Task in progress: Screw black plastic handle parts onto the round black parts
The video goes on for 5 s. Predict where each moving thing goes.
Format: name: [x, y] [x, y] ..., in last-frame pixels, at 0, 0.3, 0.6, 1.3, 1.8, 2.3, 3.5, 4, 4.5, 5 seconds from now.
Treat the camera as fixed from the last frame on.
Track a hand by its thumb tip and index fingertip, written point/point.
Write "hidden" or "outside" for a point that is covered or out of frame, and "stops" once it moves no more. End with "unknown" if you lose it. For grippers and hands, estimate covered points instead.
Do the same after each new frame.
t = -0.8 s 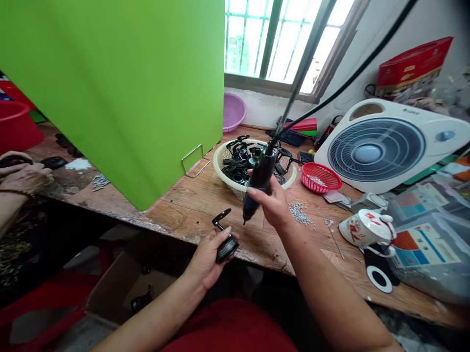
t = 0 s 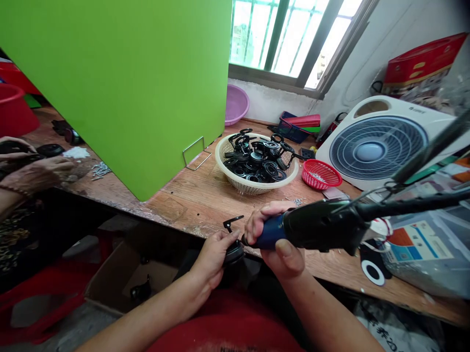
black and blue electric screwdriver: [305, 228] [278, 239] [297, 214] [298, 172] [298, 172] [298, 172] [298, 172] [298, 172] [308, 168] [295, 209]
round black part with ring handle: [233, 249] [226, 276] [186, 257] hidden hidden hidden hidden hidden hidden hidden
round black part with ring handle: hidden hidden hidden [273, 146] [233, 141] [224, 222] [243, 243] [244, 245] [237, 241] [230, 243]
left hand: [241, 231]/[232, 241] [243, 259]/[237, 264] [181, 265]/[177, 263] [268, 150]/[271, 144] [236, 145]/[239, 139] [226, 222]/[218, 207] [237, 247]/[239, 235] [237, 248]/[240, 237] [242, 235]/[241, 232] [237, 228]/[234, 235]
right hand: [280, 242]/[270, 212] [265, 259]/[252, 230] [320, 221]/[293, 205] [312, 221]/[309, 220] [316, 220]/[313, 216] [252, 234]/[250, 230] [243, 239]/[239, 231] [244, 243]/[238, 234] [292, 175]/[313, 157] [271, 215]/[271, 196]

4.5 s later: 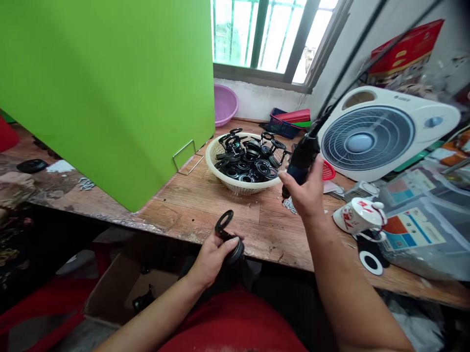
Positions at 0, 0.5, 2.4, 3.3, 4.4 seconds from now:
black and blue electric screwdriver: [300, 164] [289, 208] [275, 235] [277, 179] [277, 179]
round black part with ring handle: [232, 245] [225, 248] [234, 277] hidden hidden
round black part with ring handle: hidden hidden hidden [228, 143] [229, 248]
left hand: [237, 239]/[236, 236] [232, 232]/[230, 239] [245, 255]/[245, 268] [226, 147]/[223, 143] [233, 244]/[226, 229]
right hand: [283, 174]/[303, 154] [260, 219]/[260, 198] [243, 251]/[251, 234] [305, 214]/[306, 215] [249, 233]/[249, 238]

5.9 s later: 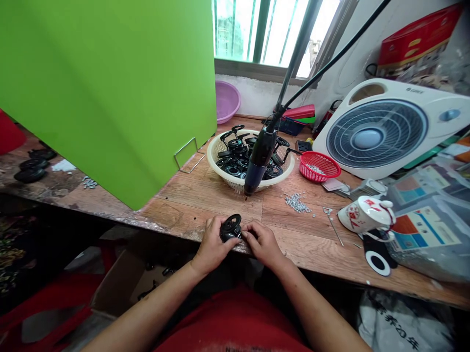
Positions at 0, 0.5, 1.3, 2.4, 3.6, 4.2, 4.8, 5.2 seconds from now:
black and blue electric screwdriver: [259, 159] [259, 159] [302, 218] [259, 170] stops
round black part with ring handle: [231, 230] [236, 235] [228, 249] hidden hidden hidden hidden hidden
round black part with ring handle: hidden hidden hidden [284, 152] [258, 232] [258, 237] stops
left hand: [237, 238]/[231, 223] [246, 246]/[243, 237] [236, 227]/[235, 232] [168, 270]/[173, 258] [253, 247]/[260, 231] [258, 246]/[262, 237] stops
right hand: [246, 232]/[243, 234] [249, 235]/[248, 238] [268, 234]/[268, 202] [296, 154]/[299, 150] [311, 218]/[308, 215] [291, 225]/[290, 228] [264, 236]/[262, 239] [264, 238]/[260, 240]

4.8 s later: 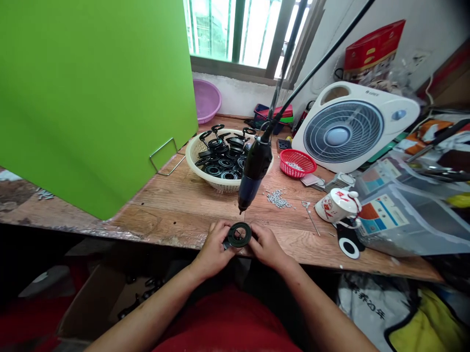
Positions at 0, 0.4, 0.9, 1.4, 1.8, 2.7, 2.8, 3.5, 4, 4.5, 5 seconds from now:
black and blue electric screwdriver: [254, 174] [254, 174] [254, 174] [254, 174] [254, 174] [254, 174] [254, 174] [254, 174] [244, 172] [263, 218] [282, 233]
round black part with ring handle: [238, 236] [237, 237] [238, 237] [240, 245] [241, 248] [240, 243] [242, 244] [242, 243] [205, 252] [202, 261] [207, 263]
left hand: [240, 244]/[242, 233] [242, 244]/[243, 233] [243, 246]/[243, 231] [237, 248]/[243, 237] [237, 250]/[243, 241] [238, 249]/[242, 237] [237, 249]/[242, 238] [241, 250]/[244, 241] [213, 232]/[213, 243] [211, 240]/[213, 240] [215, 241]/[219, 239]
right hand: [246, 235]/[244, 237] [246, 236]/[242, 239] [245, 237]/[242, 241] [246, 240]/[245, 244] [246, 242]/[246, 246] [244, 238]/[244, 244] [245, 240]/[244, 245] [248, 233]/[246, 238] [219, 185]/[225, 165] [215, 249]/[219, 209] [224, 253]/[229, 223]

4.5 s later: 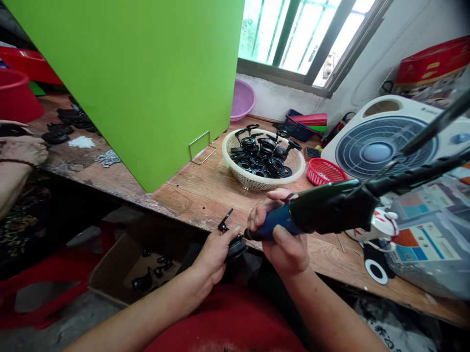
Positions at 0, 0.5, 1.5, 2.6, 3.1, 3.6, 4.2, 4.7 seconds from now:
black and blue electric screwdriver: [308, 214] [334, 230] [300, 186] stops
round black part with ring handle: hidden hidden hidden [216, 166] [251, 214] [270, 230] stops
right hand: [276, 229]/[272, 197] [280, 235]/[282, 211] [303, 213]/[300, 207] [307, 216]/[304, 216] [296, 220]/[294, 223] [271, 228]/[269, 232] [272, 233]/[269, 236] [269, 234]/[266, 234]

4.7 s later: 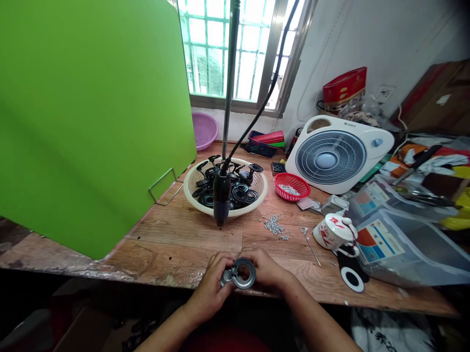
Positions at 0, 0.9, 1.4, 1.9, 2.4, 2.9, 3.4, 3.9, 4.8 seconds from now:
black and blue electric screwdriver: [221, 198] [254, 225] [273, 250] [246, 269] [232, 212] stops
round black part with ring handle: [241, 274] [214, 275] [219, 284] [212, 331] hidden hidden hidden hidden hidden
round black part with ring handle: hidden hidden hidden hidden hidden [208, 168] [197, 246] [219, 268] [223, 263]
left hand: [234, 281]/[238, 270] [217, 260]/[217, 265] [226, 264]/[223, 272] [233, 302]/[227, 310] [160, 258]/[156, 257] [206, 164]/[201, 166] [193, 226]/[192, 229] [220, 279]/[215, 261] [225, 274]/[221, 262]
right hand: [242, 273]/[239, 274] [241, 240]/[238, 214] [249, 276]/[241, 239] [221, 322]/[217, 275] [274, 237]/[273, 234] [276, 235]/[276, 238] [276, 236]/[277, 237] [235, 261]/[235, 267] [235, 261]/[235, 266]

